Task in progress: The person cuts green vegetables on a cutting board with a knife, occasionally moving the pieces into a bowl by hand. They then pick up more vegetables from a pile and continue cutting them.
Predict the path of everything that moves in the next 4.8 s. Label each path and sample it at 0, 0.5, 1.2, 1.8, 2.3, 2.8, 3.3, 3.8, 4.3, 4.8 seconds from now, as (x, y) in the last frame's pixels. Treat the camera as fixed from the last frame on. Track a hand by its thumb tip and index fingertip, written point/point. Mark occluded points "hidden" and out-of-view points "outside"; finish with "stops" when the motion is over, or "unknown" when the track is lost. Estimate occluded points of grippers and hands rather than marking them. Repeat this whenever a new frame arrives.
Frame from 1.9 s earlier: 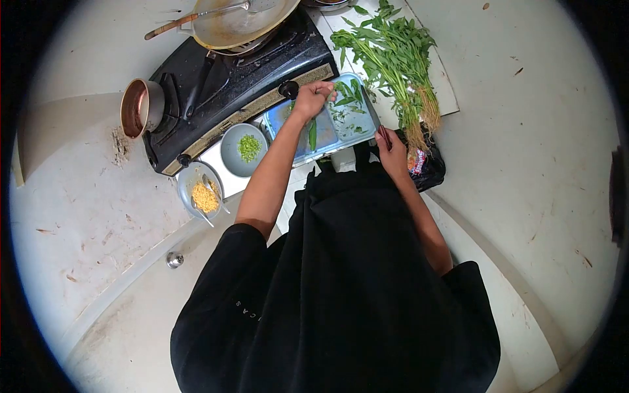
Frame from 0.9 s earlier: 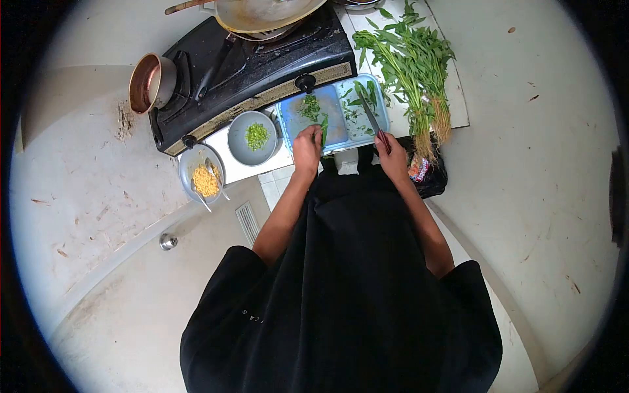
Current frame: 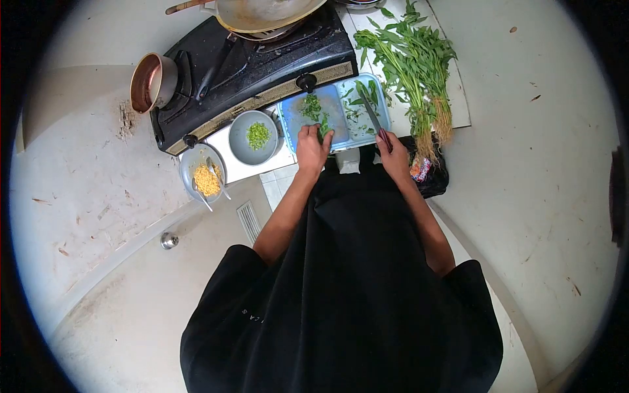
left hand: (326, 130)/(318, 124) (322, 128)/(320, 125) (327, 127)/(323, 127) (349, 89)/(346, 86) (321, 111)/(320, 109) (322, 130)/(319, 128) (322, 128)/(320, 129) stops

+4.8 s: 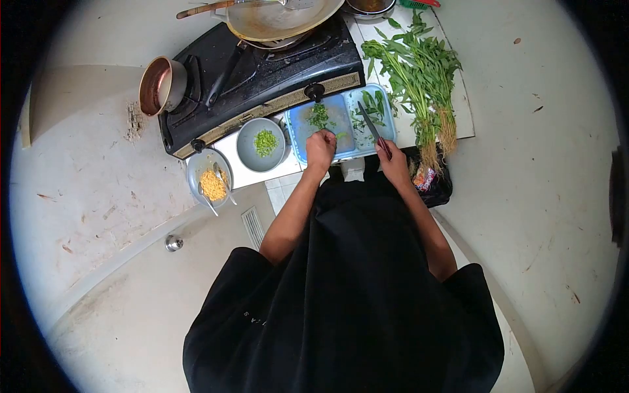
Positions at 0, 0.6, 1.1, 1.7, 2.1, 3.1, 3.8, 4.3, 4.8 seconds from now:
kitchen knife with dark red handle: (374, 132) (374, 132) (378, 133) (376, 133) (374, 132) (364, 131) stops
small bunch of green leaves: (336, 137) (336, 138) (337, 137) (336, 134) (325, 137) (312, 146) stops
left hand: (331, 138)/(331, 137) (331, 139)/(333, 137) (332, 138)/(333, 135) (330, 135)/(333, 129) (319, 131)/(324, 127) (314, 141)/(313, 136) stops

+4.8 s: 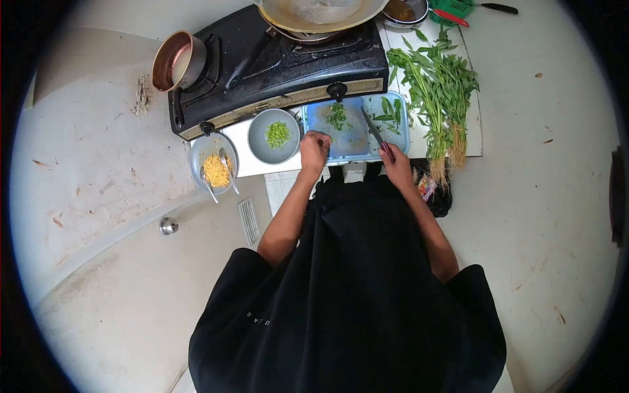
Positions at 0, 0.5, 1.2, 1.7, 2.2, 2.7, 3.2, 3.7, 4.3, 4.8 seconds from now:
kitchen knife with dark red handle: (377, 135) (356, 143) (349, 149) (348, 149) (346, 145) (344, 145) (345, 149) (343, 147) stops
right hand: (380, 148)/(383, 143) (364, 154)/(368, 148) (358, 162)/(360, 157) (358, 162)/(360, 156) (356, 157)/(359, 153) (354, 157)/(358, 153) (354, 162)/(357, 159) (353, 159)/(355, 152) stops

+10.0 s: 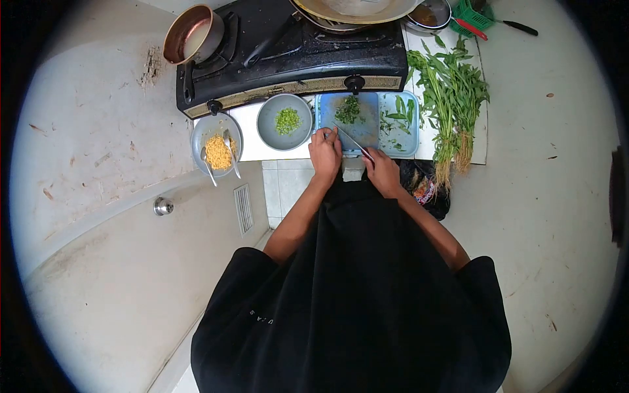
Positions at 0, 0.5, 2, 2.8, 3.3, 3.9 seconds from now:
kitchen knife with dark red handle: (356, 142) (357, 144) (354, 141) (358, 140) (371, 133) (419, 152)
left hand: (337, 137)/(336, 126) (333, 127)/(332, 126) (333, 129)/(332, 128) (329, 129)/(328, 127) (338, 121)/(337, 119) (403, 107)/(408, 104)
right hand: (366, 156)/(368, 151) (364, 155)/(367, 147) (360, 154)/(363, 150) (366, 152)/(367, 148) (374, 146)/(376, 140) (415, 166)/(416, 163)

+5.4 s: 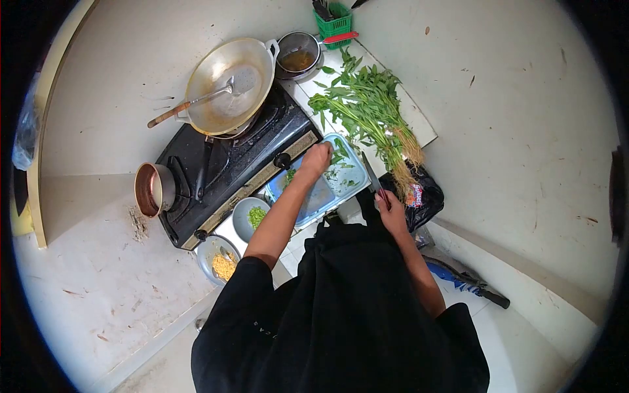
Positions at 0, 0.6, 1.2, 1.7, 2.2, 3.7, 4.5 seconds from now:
kitchen knife with dark red handle: (374, 180) (365, 181) (326, 202) (326, 200) (330, 194) stops
few loose green leaves: (333, 152) (312, 170) (295, 206) (292, 205) (298, 200) stops
left hand: (329, 152)/(328, 148) (312, 171)/(312, 170) (292, 211)/(290, 203) (288, 210)/(287, 205) (302, 197)/(297, 194) (292, 201)/(297, 195) (301, 206)/(288, 203)
right hand: (377, 194)/(380, 190) (367, 193)/(370, 187) (336, 210)/(338, 204) (335, 208)/(337, 201) (339, 204)/(341, 199) stops

